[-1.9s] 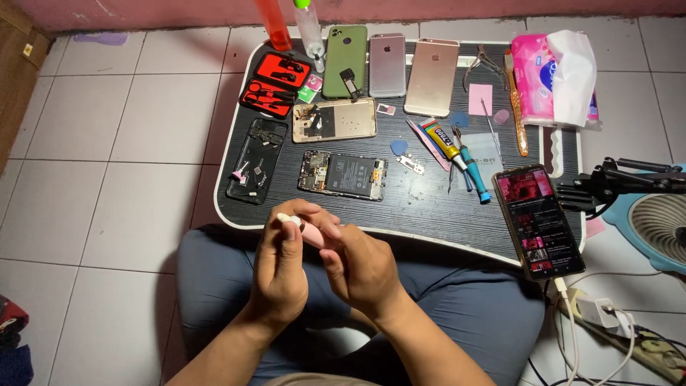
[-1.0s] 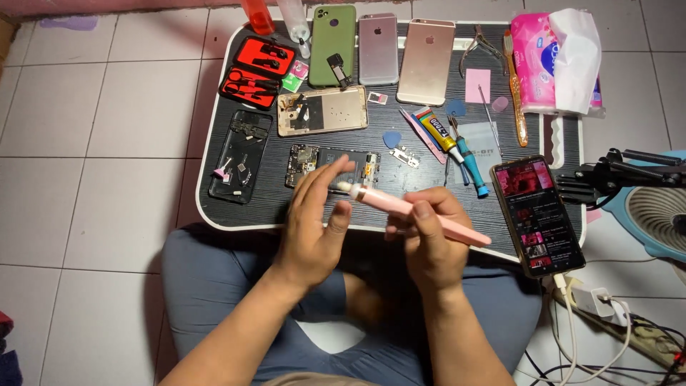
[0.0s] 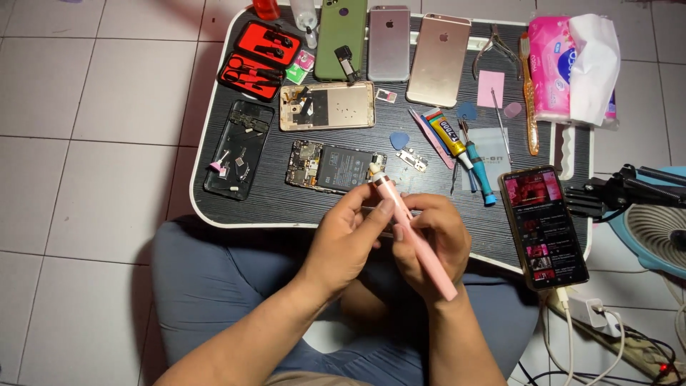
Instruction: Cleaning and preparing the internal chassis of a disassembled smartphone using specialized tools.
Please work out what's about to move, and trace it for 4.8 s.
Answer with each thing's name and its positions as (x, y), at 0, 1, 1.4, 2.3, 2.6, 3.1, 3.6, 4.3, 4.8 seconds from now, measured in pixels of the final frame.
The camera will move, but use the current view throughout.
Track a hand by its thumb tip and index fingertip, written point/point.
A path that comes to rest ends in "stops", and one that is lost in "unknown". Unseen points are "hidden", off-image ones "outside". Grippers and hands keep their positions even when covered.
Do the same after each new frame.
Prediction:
pink pen-shaped rotary tool: (415, 234) (399, 237) stops
left hand: (391, 207)/(395, 189) (393, 227)/(392, 192) (390, 221)/(394, 191) (395, 225)/(395, 199) (398, 231)/(395, 198) (400, 227)/(401, 202) (396, 227)/(399, 201) (394, 232)/(397, 201) (401, 238)/(400, 198)
right hand: (393, 228)/(414, 229) (385, 220)/(402, 246) (381, 222)/(412, 249) (391, 241)/(399, 247) (388, 235)/(408, 251) (388, 235)/(407, 250) (394, 237)/(400, 247) (389, 234)/(402, 248) (385, 227)/(413, 253)

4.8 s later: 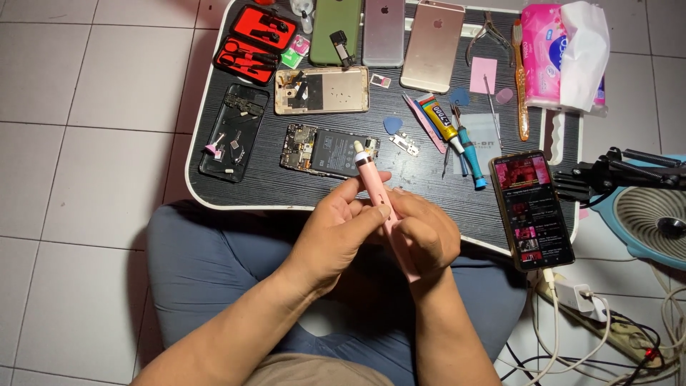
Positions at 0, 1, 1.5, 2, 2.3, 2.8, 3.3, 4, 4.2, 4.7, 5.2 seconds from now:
pink pen-shaped rotary tool: (387, 213) (386, 208) (391, 207) (416, 204) (415, 200) (423, 173) stops
left hand: (390, 214)/(389, 176) (375, 206)/(391, 168) (385, 210)/(393, 172) (380, 206)/(379, 176) (355, 188)/(347, 152) (366, 206)/(357, 154) (371, 213)/(356, 152) (357, 198)/(358, 153) (349, 199)/(359, 153) (340, 198)/(360, 157) (339, 198)/(359, 161)
right hand: (374, 202)/(401, 228) (369, 206)/(390, 224) (377, 204)/(396, 221) (398, 198)/(420, 162) (390, 183)/(382, 167) (397, 162)/(384, 148) (389, 165)/(392, 155) (394, 160)/(395, 154) (395, 160)/(396, 155) (393, 164)/(393, 158) (392, 165)/(393, 161)

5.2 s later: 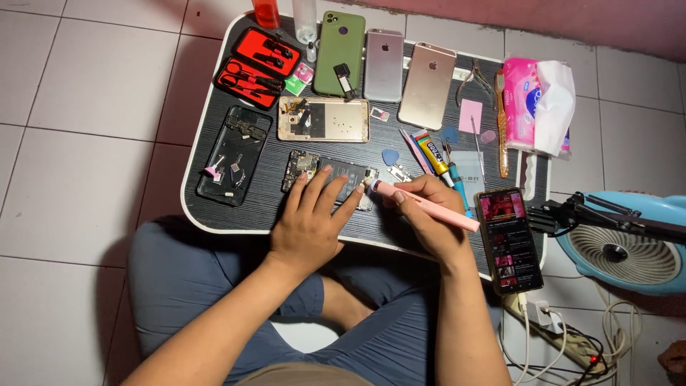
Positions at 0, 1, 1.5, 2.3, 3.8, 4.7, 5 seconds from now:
pink pen-shaped rotary tool: (423, 205) (422, 205) (423, 207) (423, 206) (465, 190) (431, 195) (430, 194)
left hand: (334, 218)/(360, 186) (335, 226)/(359, 186) (335, 225)/(360, 188) (336, 225)/(361, 188) outside (371, 234)/(364, 183) (371, 233)/(364, 182)
right hand: (393, 193)/(392, 188) (391, 194)/(391, 187) (392, 194)/(393, 186) (392, 194)/(394, 185) (442, 177)/(447, 153) (396, 181)/(394, 176) (391, 180)/(390, 176)

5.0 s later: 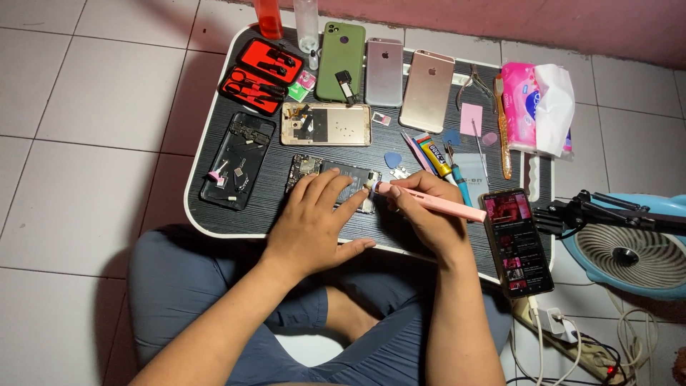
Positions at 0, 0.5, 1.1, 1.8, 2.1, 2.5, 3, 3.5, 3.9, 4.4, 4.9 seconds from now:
pink pen-shaped rotary tool: (430, 202) (439, 201) (409, 310) (380, 266) (372, 254) (383, 232) (435, 215) (390, 223) (388, 226) (379, 220) (458, 203)
left hand: (373, 241)/(365, 191) (374, 241)/(366, 191) (387, 295)/(408, 264) (379, 266)/(389, 225) (380, 260)/(385, 205) (389, 247)/(393, 189) (381, 231)/(377, 181) (385, 230)/(405, 196) (386, 236)/(406, 196) (377, 240)/(400, 202) (325, 226)/(345, 184)
right hand: (391, 189)/(390, 185) (411, 183)/(415, 177) (405, 316)/(398, 277) (389, 300)/(381, 268) (378, 288)/(377, 257) (387, 267)/(379, 242) (438, 241)/(426, 234) (392, 239)/(377, 268) (390, 244)/(377, 273) (383, 247)/(368, 254) (457, 229)/(461, 217)

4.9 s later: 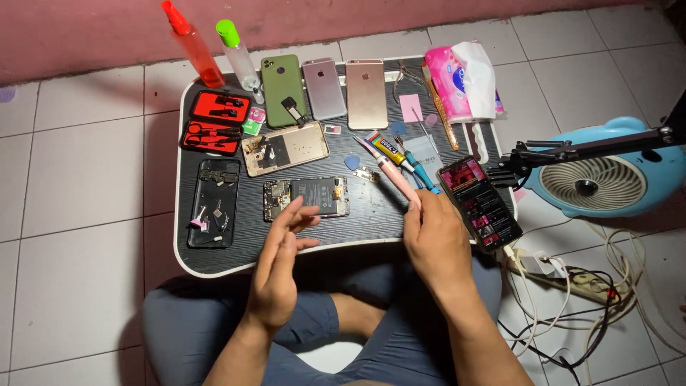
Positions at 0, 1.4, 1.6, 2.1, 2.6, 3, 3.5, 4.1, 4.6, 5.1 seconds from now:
pink pen-shaped rotary tool: (403, 186) (369, 206) stops
orange toothbrush: (441, 107) (431, 131) (391, 168) (301, 210) (298, 231) (315, 225) (321, 221) (341, 223) (330, 222) (356, 198)
clear spray bottle with green cap: (239, 59) (227, 50) (234, 48) (240, 205) (243, 215) (269, 221) (292, 226) (296, 205) (295, 211) (179, 43)
left hand: (290, 239)/(300, 198) (230, 46)/(209, 13) (235, 37)/(212, 9) (271, 206)/(245, 178) (270, 225)/(251, 199) (284, 230)/(267, 200) (299, 237)/(290, 206) (311, 225)/(303, 194) (305, 231)/(295, 199) (195, 35)/(190, 5)
right hand: (412, 209)/(413, 197) (436, 176)/(441, 165) (414, 201)/(412, 195) (331, 243)/(313, 220) (330, 255)/(312, 239) (349, 249)/(334, 233) (352, 247)/(336, 233) (368, 248)/(354, 233) (360, 246)/(345, 230) (388, 230)/(374, 209)

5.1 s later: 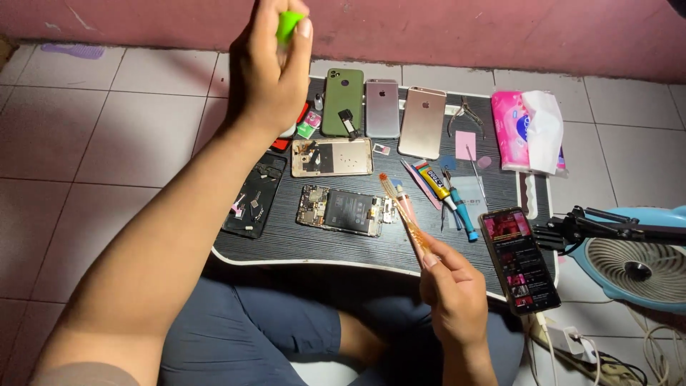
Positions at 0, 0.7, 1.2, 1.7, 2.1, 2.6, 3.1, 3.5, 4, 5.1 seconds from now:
pink pen-shaped rotary tool: (411, 220) (411, 220) (422, 230) (444, 234) stops
orange toothbrush: (409, 223) (452, 226) (436, 219) (458, 230) (398, 249) (388, 242) (390, 245) (389, 245) (403, 237) (387, 249)
clear spray bottle with green cap: (286, 41) (313, 44) (314, 57) (315, 71) stops
left hand: (302, 36)/(306, 8) (317, 47)/(316, 16) (325, 45)/(330, 3) (370, 231)/(367, 213) (375, 255)/(371, 219) (376, 251)/(370, 215) (377, 251)/(369, 216) (376, 253)/(370, 219) (379, 256)/(373, 216) (374, 242)/(377, 206)
right hand: (430, 261)/(419, 236) (460, 263)/(450, 259) (420, 253)/(442, 255) (440, 253)/(460, 273) (407, 287)/(406, 252) (396, 278)/(393, 246) (398, 283)/(394, 249) (397, 280)/(396, 251) (405, 270)/(402, 245) (392, 285)/(398, 255)

